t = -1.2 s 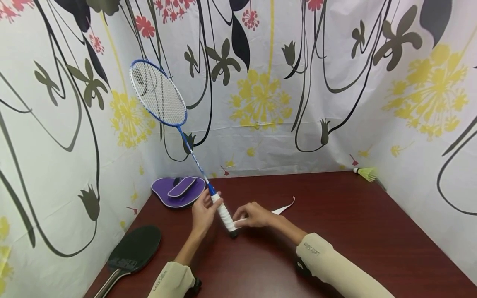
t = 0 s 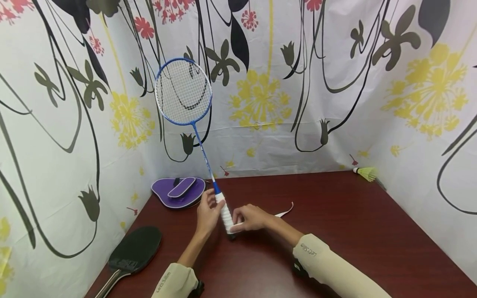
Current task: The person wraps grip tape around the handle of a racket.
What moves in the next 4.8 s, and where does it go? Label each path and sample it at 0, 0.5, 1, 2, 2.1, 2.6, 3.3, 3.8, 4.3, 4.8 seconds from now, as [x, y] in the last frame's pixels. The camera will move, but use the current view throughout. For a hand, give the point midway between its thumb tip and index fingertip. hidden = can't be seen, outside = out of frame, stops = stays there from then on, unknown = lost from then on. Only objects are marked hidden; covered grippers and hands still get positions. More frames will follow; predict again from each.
blue and white badminton racket: [195, 127] [187, 131] [193, 129] [191, 126] [191, 126] [200, 126] [188, 132] [191, 124] [169, 138] [168, 141]
right hand: [237, 228] [237, 228] [239, 228] [237, 230] [237, 230] [237, 230] [240, 229] [240, 228] [245, 223] [250, 221]

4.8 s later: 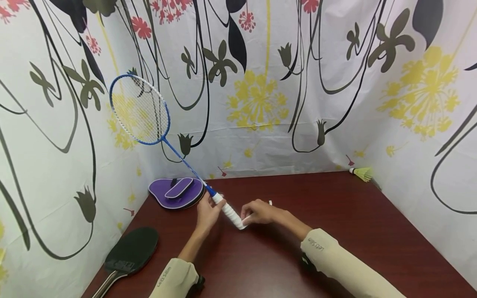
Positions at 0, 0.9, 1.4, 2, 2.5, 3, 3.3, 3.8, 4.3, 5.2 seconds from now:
blue and white badminton racket: [165, 142] [175, 134] [180, 137] [180, 137] [183, 137] [182, 135] [182, 135] [186, 135] [178, 136] [174, 141]
white grip tape: [238, 222] [241, 219] [241, 222] [239, 222] [237, 224] [236, 226] [235, 227] [233, 228] stops
right hand: [247, 222] [249, 222] [250, 223] [248, 225] [247, 227] [246, 230] [245, 232] [243, 234] stops

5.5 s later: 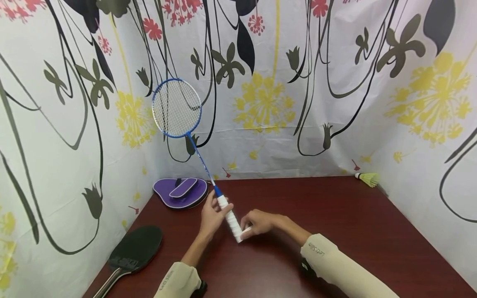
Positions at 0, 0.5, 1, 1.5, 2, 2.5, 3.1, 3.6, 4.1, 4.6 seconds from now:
blue and white badminton racket: [190, 138] [178, 139] [175, 141] [182, 136] [183, 138] [183, 138] [189, 135] stops

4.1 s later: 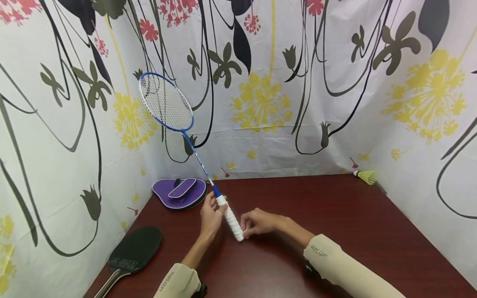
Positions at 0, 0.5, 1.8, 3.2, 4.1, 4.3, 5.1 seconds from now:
blue and white badminton racket: [185, 134] [186, 133] [178, 137] [243, 119] [278, 180] [278, 190] [278, 211]
white grip tape: [235, 227] [234, 228] [230, 229] [206, 215] [192, 204] [192, 207] [194, 214]
left hand: [227, 198] [229, 197] [224, 200] [221, 190] [211, 201] [211, 204] [213, 213]
right hand: [248, 234] [246, 235] [242, 239] [280, 204] unknown

